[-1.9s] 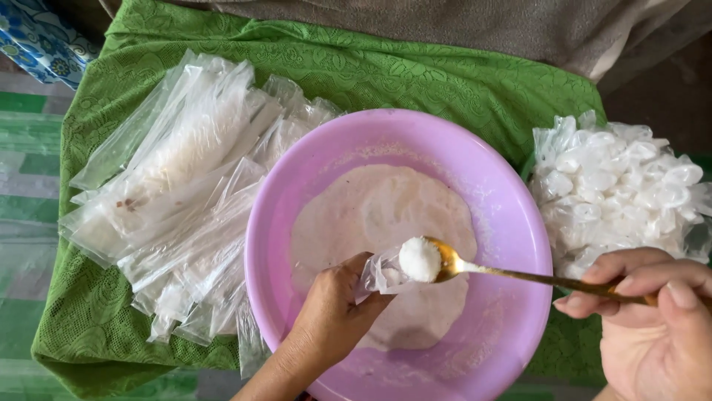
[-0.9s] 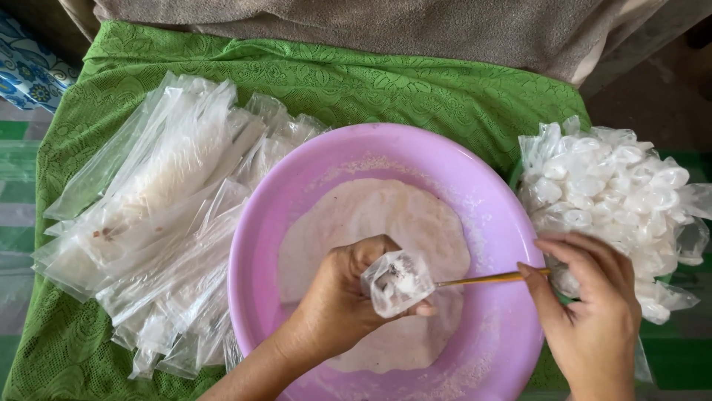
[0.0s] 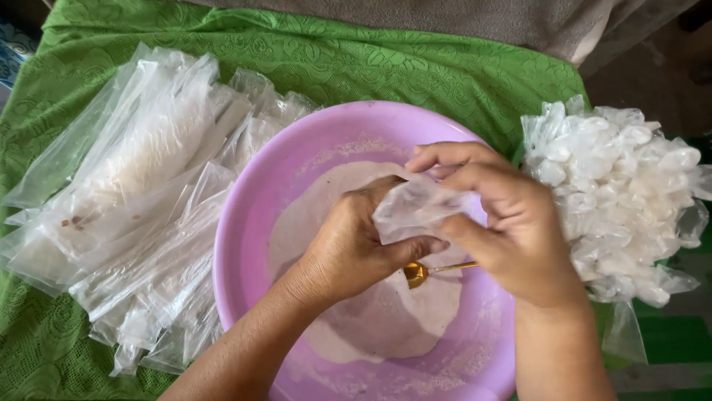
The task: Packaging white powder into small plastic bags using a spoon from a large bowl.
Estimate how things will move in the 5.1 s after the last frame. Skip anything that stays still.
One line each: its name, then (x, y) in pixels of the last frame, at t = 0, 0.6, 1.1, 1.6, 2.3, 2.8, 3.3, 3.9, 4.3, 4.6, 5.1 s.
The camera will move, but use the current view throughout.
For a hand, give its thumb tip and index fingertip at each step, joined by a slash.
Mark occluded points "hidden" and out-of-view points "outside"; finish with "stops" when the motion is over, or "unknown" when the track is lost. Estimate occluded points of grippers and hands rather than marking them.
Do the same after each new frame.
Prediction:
small clear plastic bag: (414, 214) (454, 195) (456, 198) (422, 201) (409, 204) (386, 183) (404, 186) (412, 185) (599, 266) (613, 280) (594, 271)
left hand: (442, 246)/(430, 212) (435, 233)/(393, 236) (426, 220)/(395, 227) (371, 185)/(379, 188) (417, 213)/(392, 208) (378, 188)/(391, 182) (409, 195)/(415, 194) (415, 208)/(415, 182) (424, 256)/(401, 182) (423, 258)/(404, 190) (418, 256)/(404, 191)
right hand: (430, 213)/(430, 203) (474, 148)/(459, 179) (529, 129)/(509, 146) (496, 180)/(481, 183) (432, 181)/(433, 175) (374, 222)/(391, 195) (417, 193)/(415, 193) (423, 185)/(426, 174) (643, 261)/(656, 250) (637, 293)/(634, 282) (599, 281)/(606, 270)

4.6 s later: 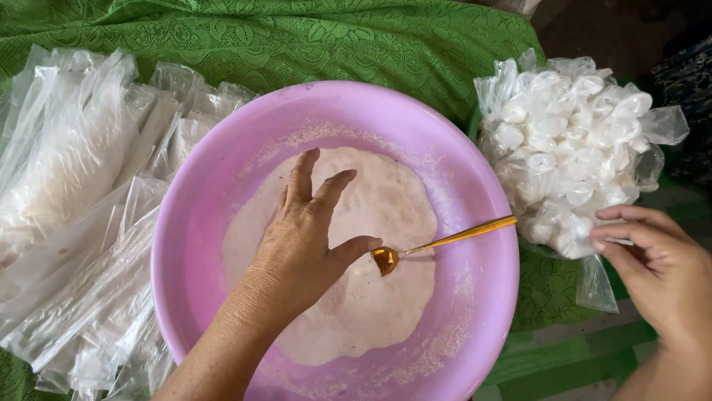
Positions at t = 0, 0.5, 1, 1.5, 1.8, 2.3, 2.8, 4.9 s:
gold metal spoon: (443, 241) (443, 241) (424, 245) (433, 255) (411, 237) (358, 236) (481, 169) hidden
small clear plastic bag: (573, 234) (556, 225) hidden hidden hidden hidden hidden hidden
small clear plastic bag: hidden hidden hidden hidden (106, 153) (206, 199) (211, 207) (228, 223)
left hand: (379, 244)/(350, 174) (374, 242)/(351, 175) (370, 256)/(357, 211) (139, 195)/(108, 179) (100, 144)/(90, 139) (315, 185)/(290, 165) (326, 208)/(305, 175) (305, 181)/(302, 178)
right hand: (596, 243)/(592, 233) (561, 235)/(567, 223) (466, 248)/(454, 226) (472, 264)/(463, 245) (453, 221)/(439, 221) (382, 199)/(370, 216) (595, 127)/(563, 124) unknown

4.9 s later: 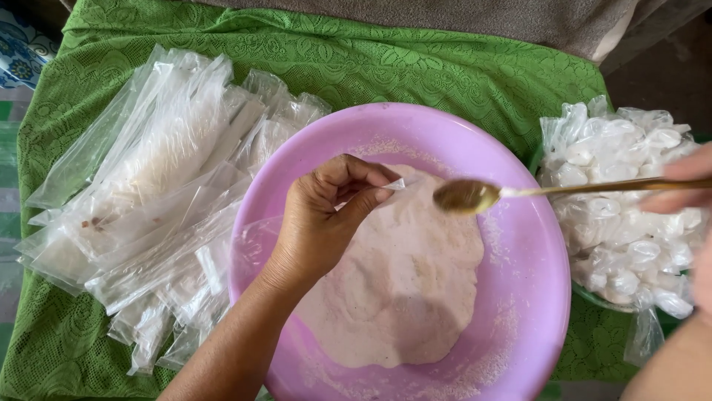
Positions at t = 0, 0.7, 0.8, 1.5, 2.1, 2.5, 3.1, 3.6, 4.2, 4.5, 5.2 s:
gold metal spoon: hidden (455, 242) (455, 242) (459, 237) (482, 247) (598, 191) (580, 145) (576, 140) (572, 134) (545, 188) (501, 208)
small clear plastic bag: (317, 217) (370, 208) (393, 203) (400, 199) (396, 205) (395, 204) (395, 202) (401, 201) (401, 199) (395, 207) (401, 212)
left hand: (390, 190)/(388, 187) (405, 199)/(401, 197) (405, 199)/(402, 198) (418, 228)/(401, 223) (417, 240)/(416, 219) (407, 227)/(428, 196) (417, 227)/(425, 194) (426, 235)/(419, 190) (424, 235)/(410, 200) (421, 232)/(414, 190) (410, 232)/(407, 212)

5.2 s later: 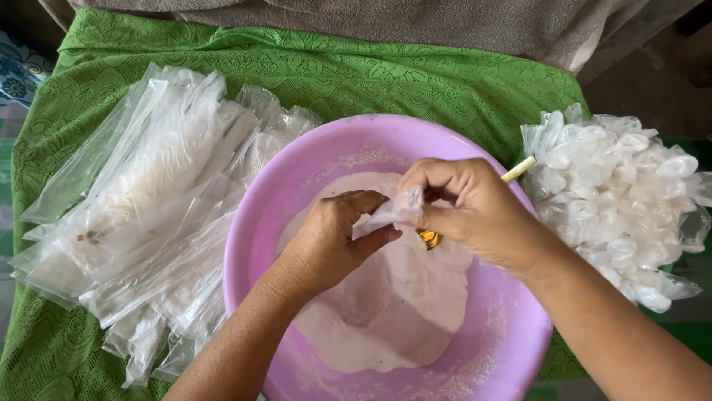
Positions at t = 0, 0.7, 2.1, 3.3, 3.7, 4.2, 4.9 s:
small clear plastic bag: (389, 214) (461, 176) (463, 173) (402, 222) (399, 208) (370, 190) (370, 183)
left hand: (399, 234)/(396, 215) (380, 269)/(378, 218) (395, 219)/(387, 241) (408, 236)/(387, 223) (398, 213)/(383, 208) (359, 194)/(363, 185) (365, 182)/(375, 204)
right hand: (397, 216)/(406, 213) (457, 174)/(465, 176) (416, 183)/(405, 171) (414, 165)/(401, 182) (423, 174)/(415, 179) (363, 218)/(375, 202) (379, 202)/(376, 179)

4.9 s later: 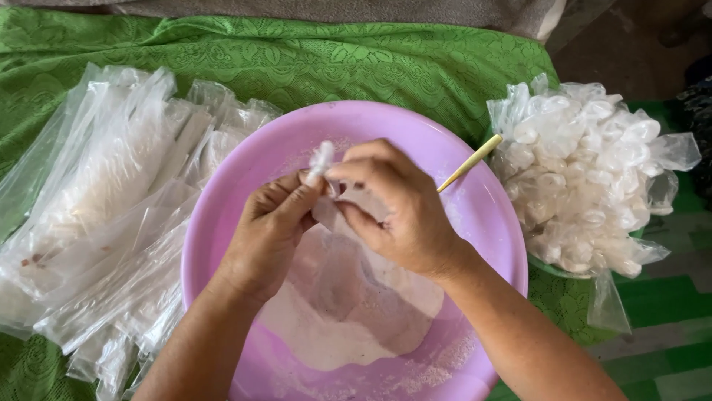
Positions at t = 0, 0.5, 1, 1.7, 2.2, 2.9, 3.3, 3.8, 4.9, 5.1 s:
gold metal spoon: (445, 185) (445, 185) (445, 185) (445, 185) (445, 185) (402, 164) (410, 180) stops
small clear plastic bag: (323, 178) (363, 182) (691, 249) (619, 253) hidden hidden hidden hidden hidden hidden
small clear plastic bag: hidden hidden hidden hidden hidden hidden hidden (145, 215) outside (216, 192)
left hand: (318, 177)/(331, 200) (351, 215)/(348, 182) (364, 230)/(355, 185) (355, 230)/(344, 189) (357, 254)/(355, 223) (338, 214)/(331, 181) (146, 225)/(122, 213) (127, 216)/(122, 210) outside (280, 176)/(281, 154)
right hand: (334, 197)/(326, 174) (392, 174)/(389, 174) outside (619, 225)/(625, 221) (481, 163)/(512, 111) (404, 124)/(411, 112) (423, 149)/(424, 146) (428, 145)/(425, 144) (436, 141)/(432, 150) (444, 135)/(437, 145)

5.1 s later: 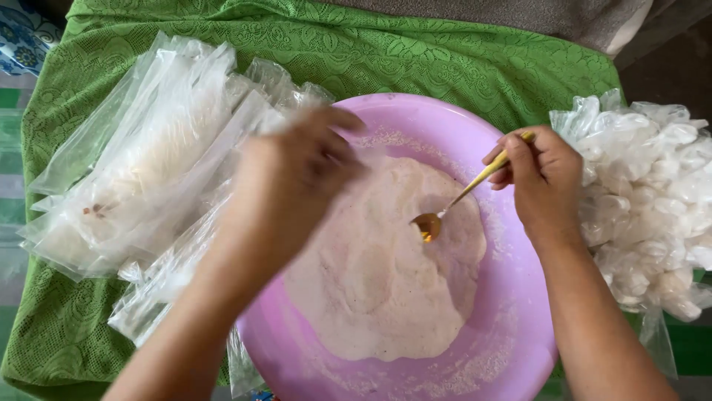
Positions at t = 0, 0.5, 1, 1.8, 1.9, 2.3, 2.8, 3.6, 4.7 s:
gold metal spoon: (473, 184) (508, 166) (578, 128) (565, 117) (558, 118) (545, 112) (582, 137) (525, 150) (478, 209)
small clear plastic bag: (278, 167) (346, 213) (360, 207) (370, 214) (369, 214) (365, 205) (364, 195) (360, 205) (412, 170)
left hand: (340, 160)/(346, 138) (393, 209)/(392, 161) (389, 194)/(386, 154) (382, 185)/(378, 144) (383, 183)/(377, 144) (380, 178)/(380, 146) (371, 171)/(382, 140) (362, 164)/(381, 136) (409, 211)/(408, 193)
right hand: (507, 139)/(497, 149) (583, 116)/(572, 127) outside/(704, 61) outside/(703, 37) outside/(695, 36) (710, 16)/(668, 31) outside/(667, 100) (610, 106)/(602, 103) (446, 161)/(448, 161)

